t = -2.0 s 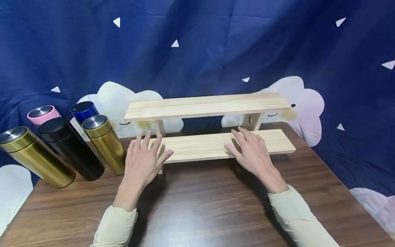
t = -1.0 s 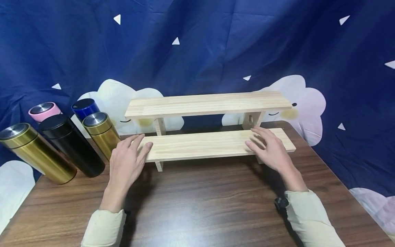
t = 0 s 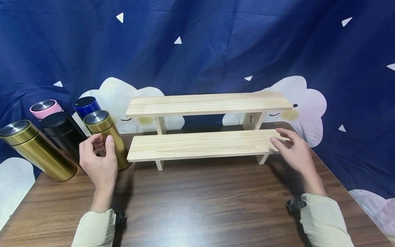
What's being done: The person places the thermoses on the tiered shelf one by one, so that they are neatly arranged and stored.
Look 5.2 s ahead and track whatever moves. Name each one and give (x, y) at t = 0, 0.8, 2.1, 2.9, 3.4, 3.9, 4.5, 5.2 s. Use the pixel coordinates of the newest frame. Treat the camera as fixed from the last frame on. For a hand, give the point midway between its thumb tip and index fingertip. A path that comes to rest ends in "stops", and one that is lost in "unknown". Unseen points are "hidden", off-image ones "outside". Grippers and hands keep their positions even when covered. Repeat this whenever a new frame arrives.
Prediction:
gold thermos: (109, 140) (109, 140) (108, 140) (110, 139) (112, 138) (116, 133) (126, 127) (137, 124)
left hand: (110, 135) (106, 132) (109, 132) (111, 132) (115, 128) (122, 122) (134, 117) (147, 116)
right hand: (279, 134) (298, 137) (295, 144) stops

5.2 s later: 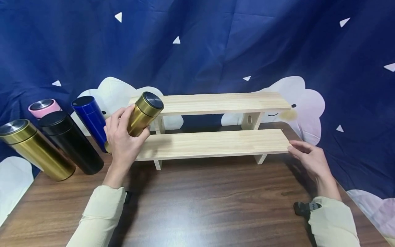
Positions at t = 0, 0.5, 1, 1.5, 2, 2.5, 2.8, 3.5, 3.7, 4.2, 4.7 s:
gold thermos: (135, 123) (142, 122) (149, 121) (156, 119) (165, 117) (176, 114) (181, 111) (194, 103) (200, 98) (207, 87) (213, 74)
left hand: (145, 116) (155, 116) (164, 115) (172, 114) (183, 111) (193, 108) (198, 105) (206, 95) (208, 90) (211, 73) (216, 58)

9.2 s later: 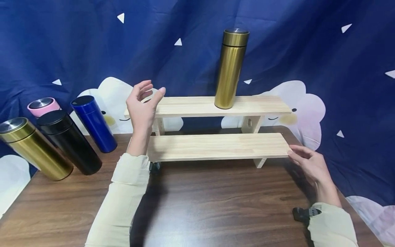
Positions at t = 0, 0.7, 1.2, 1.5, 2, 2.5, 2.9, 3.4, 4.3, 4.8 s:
black thermos: (71, 143) (71, 143) (71, 143) (71, 143) (71, 143) (71, 143) (71, 143) (71, 143) (83, 136) (92, 132)
left hand: (163, 85) (130, 98) (104, 111) (86, 117) (58, 127) (64, 128) (66, 128) (67, 128) (86, 119) (99, 114)

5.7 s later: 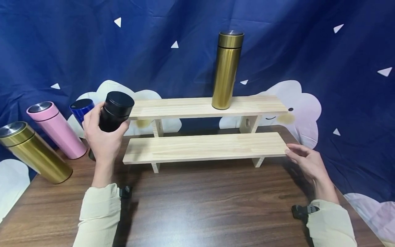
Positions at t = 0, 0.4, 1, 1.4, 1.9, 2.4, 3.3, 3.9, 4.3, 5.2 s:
black thermos: (109, 127) (117, 124) (130, 119) (140, 114) (146, 111) (152, 105) (164, 92) (178, 80) (184, 76) (190, 69)
left hand: (122, 111) (129, 107) (146, 103) (155, 99) (160, 96) (166, 91) (181, 76) (190, 61) (194, 53) (195, 44)

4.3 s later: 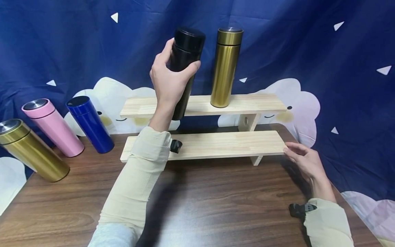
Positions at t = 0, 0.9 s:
black thermos: (183, 73) (188, 66)
left hand: (193, 50) (194, 41)

